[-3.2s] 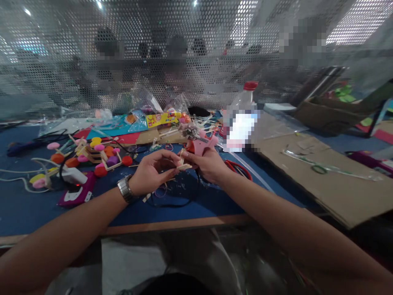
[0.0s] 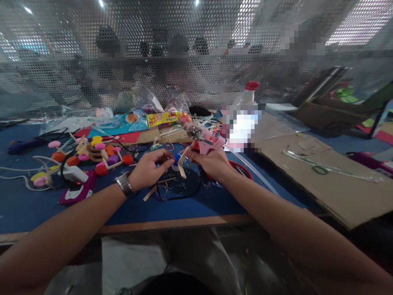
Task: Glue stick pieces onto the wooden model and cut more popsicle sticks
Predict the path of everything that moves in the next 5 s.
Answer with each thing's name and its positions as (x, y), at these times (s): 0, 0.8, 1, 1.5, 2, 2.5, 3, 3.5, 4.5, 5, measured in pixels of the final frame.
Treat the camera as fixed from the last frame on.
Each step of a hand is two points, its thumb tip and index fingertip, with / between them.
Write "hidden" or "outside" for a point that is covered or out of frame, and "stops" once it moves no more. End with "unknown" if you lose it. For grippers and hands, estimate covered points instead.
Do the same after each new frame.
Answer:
left hand: (175, 161)/(174, 162) (172, 154)/(168, 158) (170, 147)/(166, 151) (167, 148)/(162, 151) (168, 151)/(161, 153) (169, 151)/(163, 153) (171, 152)/(162, 159) (169, 149)/(161, 162) (148, 132)/(144, 132) (160, 142)/(160, 144)

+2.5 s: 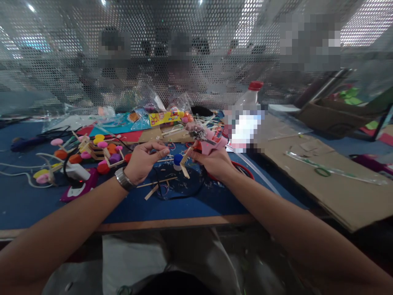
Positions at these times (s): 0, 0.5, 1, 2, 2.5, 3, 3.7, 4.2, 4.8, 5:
left hand: (172, 150)/(165, 152) (173, 151)/(164, 158) (172, 148)/(163, 161) (151, 131)/(146, 131) (162, 141)/(162, 143) (182, 166)/(179, 167) (171, 159)/(172, 162) (179, 165)/(179, 162) (177, 160)/(175, 164) (175, 157)/(173, 161)

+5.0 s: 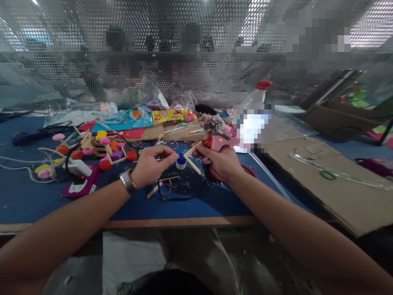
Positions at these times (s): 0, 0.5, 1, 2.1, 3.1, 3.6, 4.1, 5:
pink hot glue gun: (219, 139) (219, 139) (219, 139) (216, 142) (214, 143) (215, 143) (213, 145) (212, 147)
L-shaped wooden stick model: (188, 157) (191, 157) (188, 157) (184, 158) (178, 154) (178, 156) (185, 158) (184, 158)
left hand: (179, 155)/(176, 160) (169, 144)/(168, 148) (176, 148)/(170, 158) (181, 155)/(179, 156) (184, 157)/(179, 160) (181, 155)/(179, 143) (186, 164)/(180, 164) (185, 161)/(180, 164)
right hand: (195, 146)/(200, 143) (196, 145)/(202, 143) (195, 147)/(201, 144) (192, 149)/(198, 145) (189, 155)/(195, 147) (190, 154)/(197, 149) (188, 154)/(194, 152) (188, 153)/(192, 154)

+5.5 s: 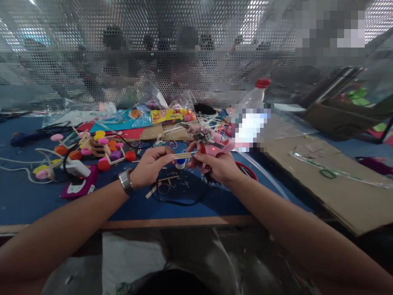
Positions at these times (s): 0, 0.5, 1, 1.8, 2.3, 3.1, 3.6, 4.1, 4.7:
pink hot glue gun: (213, 147) (210, 157) (212, 154) (211, 145) (210, 145) (212, 144) (216, 142) (213, 148) (208, 152)
L-shaped wooden stick model: (182, 156) (184, 165) (176, 164) (186, 162) (185, 161) (186, 162) (186, 156) (159, 143) (159, 147)
left hand: (176, 155)/(171, 163) (182, 160)/(175, 172) (179, 155)/(177, 167) (189, 170)/(185, 171) (188, 167)/(184, 168) (185, 163)/(182, 169) (187, 163)/(183, 172) (170, 147)/(165, 152) (171, 151)/(166, 150)
right hand: (191, 154)/(194, 152) (184, 173)/(194, 163) (185, 170)/(195, 161) (187, 153)/(191, 149) (186, 153)/(193, 152) (188, 152)/(194, 152) (198, 142)/(197, 148) (197, 155)/(198, 158) (189, 164)/(195, 166)

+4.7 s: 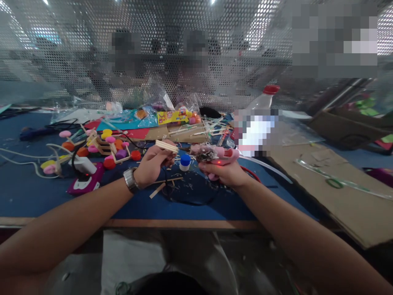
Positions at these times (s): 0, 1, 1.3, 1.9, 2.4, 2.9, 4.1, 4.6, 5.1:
right hand: (196, 165)/(201, 167) (196, 166)/(194, 162) (197, 165)/(198, 165) (198, 166)/(195, 163) (198, 168)/(195, 164) (198, 168)/(195, 164) (197, 168)/(191, 161) (197, 168)/(189, 159) (197, 169)/(193, 164)

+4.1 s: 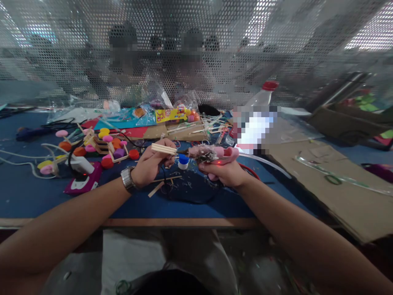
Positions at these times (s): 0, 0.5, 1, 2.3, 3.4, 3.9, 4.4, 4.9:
L-shaped wooden stick model: (165, 149) (164, 149) (164, 149) (164, 148) (164, 149) (164, 149) (162, 146) (164, 141)
right hand: (195, 167)/(189, 159) (195, 167)/(187, 158) (195, 167)/(191, 163) (193, 165)/(188, 155) (191, 165)/(185, 155) (192, 163)/(188, 158) (192, 162)/(191, 157) (191, 159)/(193, 153)

